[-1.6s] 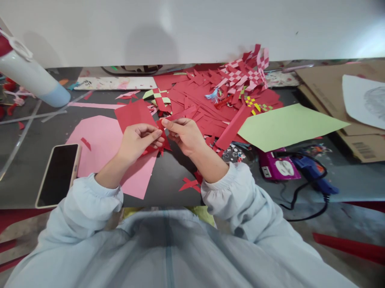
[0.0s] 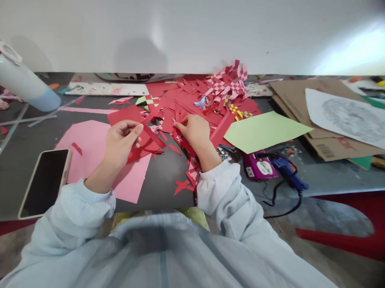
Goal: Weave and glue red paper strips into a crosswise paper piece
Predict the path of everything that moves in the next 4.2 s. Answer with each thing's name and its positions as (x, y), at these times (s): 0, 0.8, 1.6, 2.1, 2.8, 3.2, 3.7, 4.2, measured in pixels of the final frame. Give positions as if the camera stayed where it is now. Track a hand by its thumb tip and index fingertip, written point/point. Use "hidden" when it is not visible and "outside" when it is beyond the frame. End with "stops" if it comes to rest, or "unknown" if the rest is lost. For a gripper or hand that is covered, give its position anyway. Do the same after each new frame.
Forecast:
red paper strip: (179, 128) (175, 124) (180, 120) (180, 120) (172, 119) (174, 119) stops
left hand: (142, 127)/(140, 130) (143, 128)/(141, 131) (142, 129)/(142, 131) (144, 133)/(147, 134) (144, 133)/(146, 134) (145, 133)/(146, 135) (144, 133)/(144, 135) (143, 133)/(143, 135)
right hand: (176, 123)/(181, 126) (175, 118)/(177, 119) (185, 109)/(191, 100) (184, 104)/(189, 99) (178, 116)/(183, 111) (179, 113)/(184, 110) (182, 110)/(187, 107) (180, 114)/(187, 110)

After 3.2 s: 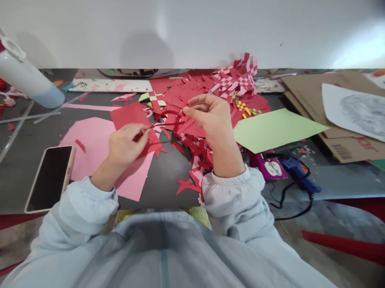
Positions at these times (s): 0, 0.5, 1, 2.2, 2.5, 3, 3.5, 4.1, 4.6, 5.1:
red paper strip: (177, 116) (182, 116) (180, 117) (175, 123) (171, 128) (174, 130) (180, 115) (197, 92) (205, 77) (200, 80)
right hand: (182, 110)/(188, 106) (186, 106)/(191, 103) (183, 110)/(191, 107) (177, 122)/(181, 117) (174, 131)/(176, 123) (173, 122)/(179, 116) (180, 110)/(186, 107) (193, 96)/(199, 95) (201, 94)/(201, 91) (198, 101)/(196, 94)

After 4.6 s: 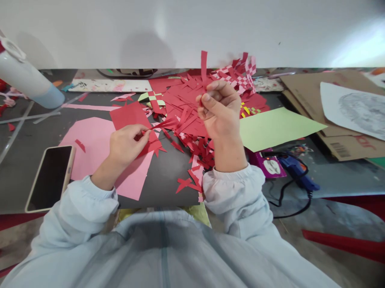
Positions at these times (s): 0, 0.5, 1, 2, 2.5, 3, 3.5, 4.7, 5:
woven red paper strip piece: (154, 128) (152, 127) (152, 127) (155, 133) (155, 134) (156, 135) (155, 135) (151, 136) (151, 137)
red paper strip: (204, 76) (199, 79) (194, 83) (161, 110) (163, 122) (166, 125) (164, 127) (155, 143) (156, 146)
left hand: (147, 132)/(146, 134) (146, 131)/(145, 133) (145, 131)/(145, 133) (150, 134)/(150, 134) (150, 133)/(149, 134) (152, 133)/(150, 134) (151, 133)/(150, 134) (163, 136)/(153, 145) (162, 139)/(151, 149)
right hand: (200, 94)/(200, 90) (197, 100)/(195, 93) (191, 101)/(194, 97) (158, 125)/(163, 122) (162, 123)/(160, 123) (159, 128)/(157, 128) (158, 129)/(156, 131) (157, 127)/(158, 133) (157, 126)/(159, 130)

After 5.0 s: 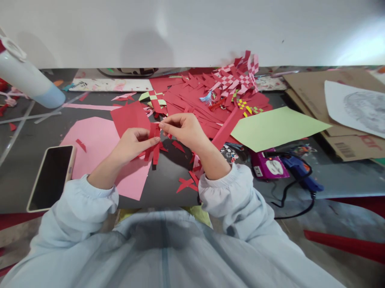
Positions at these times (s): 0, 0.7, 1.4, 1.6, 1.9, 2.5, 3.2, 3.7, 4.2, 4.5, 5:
woven red paper strip piece: (152, 137) (154, 136) (154, 136) (155, 135) (155, 136) (148, 133) (147, 130) (149, 131) (153, 134) stops
red paper strip: (157, 146) (157, 140) (157, 140) (158, 140) (156, 148) (148, 146) (148, 142) (150, 142) hidden hidden hidden
red paper strip: hidden hidden hidden hidden hidden hidden (180, 121) (177, 121) (179, 121) (181, 117) (172, 112)
left hand: (163, 139)/(152, 149) (164, 132)/(160, 143) (164, 134)/(161, 146) (164, 136)/(160, 144) (158, 134)/(155, 139) (147, 128)/(142, 134) (144, 123)/(139, 130) (146, 124)/(140, 131) (149, 131)/(147, 134) (152, 133)/(151, 136) (151, 132)/(150, 135)
right hand: (158, 126)/(160, 130) (156, 122)/(163, 129) (156, 119)/(163, 130) (156, 124)/(163, 132) (155, 133)/(161, 140) (171, 118)/(180, 128) (177, 121)/(187, 120) (178, 124)/(179, 122) (177, 111)/(179, 113) (179, 105)/(185, 108) (174, 118)/(178, 117)

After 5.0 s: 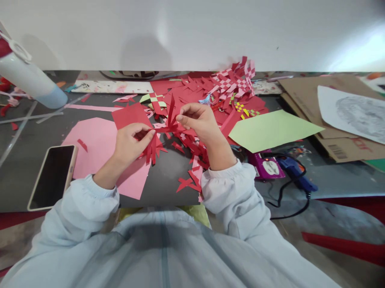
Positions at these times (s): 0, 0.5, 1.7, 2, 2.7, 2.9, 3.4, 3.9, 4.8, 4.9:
woven red paper strip piece: (156, 134) (152, 128) (154, 130) (155, 132) (156, 133) (156, 133) (154, 130) (151, 128) stops
red paper strip: (172, 114) (181, 104) (179, 105) (176, 105) (174, 106) (176, 106) (173, 107) (170, 111) (162, 119) (162, 119)
left hand: (152, 133)/(151, 136) (146, 126)/(145, 130) (149, 129)/(150, 132) (151, 131)/(151, 134) (152, 132)/(152, 135) (152, 131)/(151, 134) (150, 130)/(149, 134) (145, 125)/(145, 129) (143, 123)/(142, 126) (143, 123)/(142, 126)
right hand: (174, 119)/(178, 118) (187, 112)/(191, 112) (184, 119)/(186, 119) (180, 121)/(182, 121) (177, 122)/(180, 122) (178, 120)/(182, 121) (174, 124)/(176, 124) (167, 131)/(170, 129) (160, 131)/(166, 125) (159, 130)/(166, 121)

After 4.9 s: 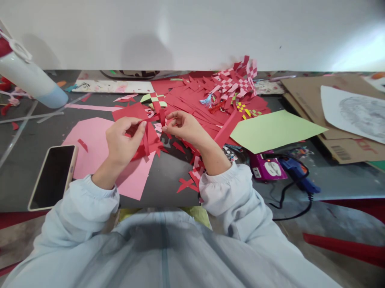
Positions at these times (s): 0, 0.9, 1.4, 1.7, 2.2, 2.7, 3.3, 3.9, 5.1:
woven red paper strip piece: (149, 127) (151, 128) (150, 129) (148, 128) (152, 131) (152, 130) (156, 133) (156, 134) (158, 136)
red paper strip: (163, 119) (164, 125) (168, 131) (168, 132) (159, 135) (159, 136) (162, 141) (164, 142) (165, 143)
left hand: (143, 123)/(143, 127) (145, 124)/(143, 127) (147, 124)/(144, 127) (144, 121)/(142, 125) (150, 125)/(147, 128) (152, 123)/(147, 127) (154, 130)/(152, 132) (153, 130)/(151, 132) (154, 133)/(153, 134)
right hand: (160, 130)/(167, 121) (157, 132)/(166, 124) (162, 132)/(166, 132) (164, 122)/(160, 128) (152, 133)/(153, 136) (154, 128)/(157, 127) (153, 128)/(156, 132) (153, 127)/(165, 133) (155, 131)/(167, 136)

